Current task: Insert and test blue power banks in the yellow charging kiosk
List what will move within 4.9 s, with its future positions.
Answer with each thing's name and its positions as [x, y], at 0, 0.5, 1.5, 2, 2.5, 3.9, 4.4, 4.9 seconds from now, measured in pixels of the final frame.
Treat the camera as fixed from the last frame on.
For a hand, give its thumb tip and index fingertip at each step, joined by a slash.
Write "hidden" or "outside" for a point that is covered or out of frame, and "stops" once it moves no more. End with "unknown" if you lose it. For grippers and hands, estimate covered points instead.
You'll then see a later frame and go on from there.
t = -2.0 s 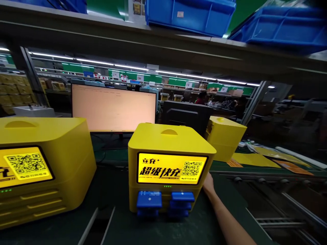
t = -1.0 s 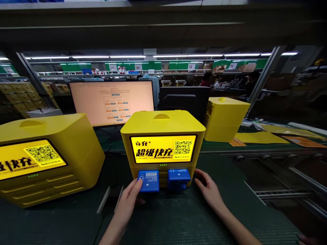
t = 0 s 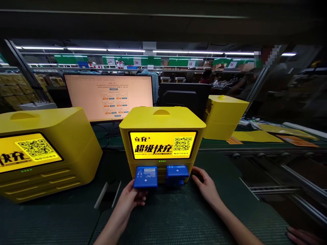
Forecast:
blue power bank: hidden hidden [151, 211] [26, 221] [35, 187] stops
blue power bank: hidden hidden hidden hidden [68, 224] [50, 182] stops
blue power bank: [146, 177] [146, 177] [146, 177] [146, 177] [146, 177] [48, 226] [64, 199] [58, 200]
blue power bank: [177, 171] [177, 171] [177, 171] [177, 171] [177, 171] hidden [72, 223] [63, 199]
left hand: [142, 183]/[141, 182] [145, 183]/[147, 183] [133, 218]/[137, 216] outside outside outside [4, 221]/[10, 219] unknown

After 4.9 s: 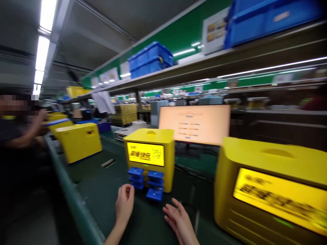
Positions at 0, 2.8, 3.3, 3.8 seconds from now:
yellow charging kiosk: [149, 158] [149, 158] [149, 158] outside

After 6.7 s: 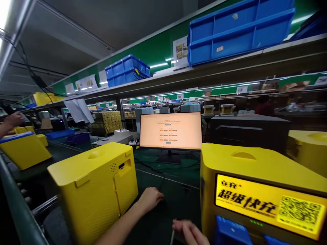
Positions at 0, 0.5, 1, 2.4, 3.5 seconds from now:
blue power bank: outside outside outside outside [256, 241]
yellow charging kiosk: [97, 191] [97, 191] [102, 197] [138, 166] [138, 166]
left hand: [162, 200]/[163, 200] [157, 177]/[159, 167] [106, 158]/[110, 153] [142, 146]/[137, 145] [222, 221]/[200, 197]

